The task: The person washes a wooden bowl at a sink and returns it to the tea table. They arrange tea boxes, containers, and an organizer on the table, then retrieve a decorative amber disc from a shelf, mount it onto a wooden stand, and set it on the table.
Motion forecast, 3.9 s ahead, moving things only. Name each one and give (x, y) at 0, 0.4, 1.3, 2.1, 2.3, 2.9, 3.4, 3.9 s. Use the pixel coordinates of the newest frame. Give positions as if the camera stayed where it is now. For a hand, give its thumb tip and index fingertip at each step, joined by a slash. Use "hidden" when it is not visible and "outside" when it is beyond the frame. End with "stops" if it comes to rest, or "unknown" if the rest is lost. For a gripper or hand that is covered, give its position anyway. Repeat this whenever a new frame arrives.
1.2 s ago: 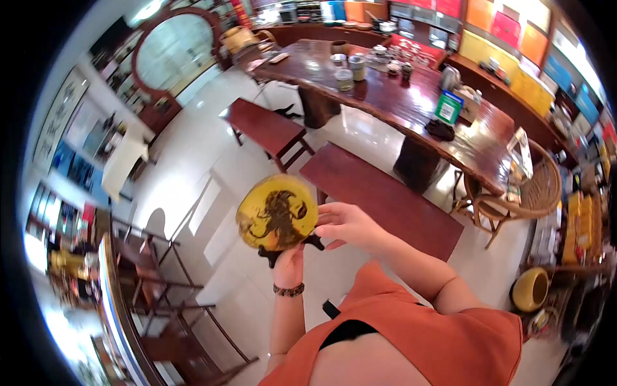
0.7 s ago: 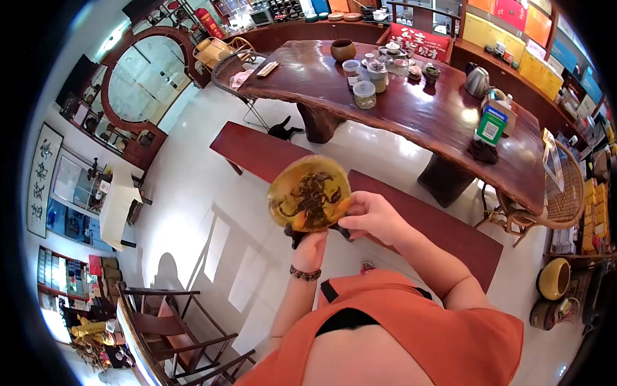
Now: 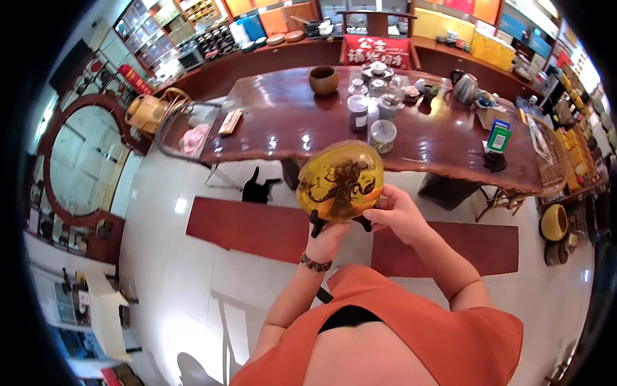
amber scorpion disc with wooden stand: (340, 182) (356, 124) (453, 105) (452, 112) (454, 114) (457, 117) (468, 112) (469, 112)
left hand: (344, 226)/(340, 200) (348, 159)/(346, 135) (441, 108)/(443, 103) (448, 110)/(448, 108) (451, 112)/(450, 110) (454, 120)/(448, 120) (465, 115)/(460, 115) (445, 137)/(444, 137)
right hand: (368, 211)/(364, 193) (375, 145)/(374, 134) (460, 115)/(460, 108) (462, 121)/(461, 118) (461, 125)/(461, 122) (466, 123)/(467, 122) (475, 118)/(478, 119) (496, 153)/(506, 151)

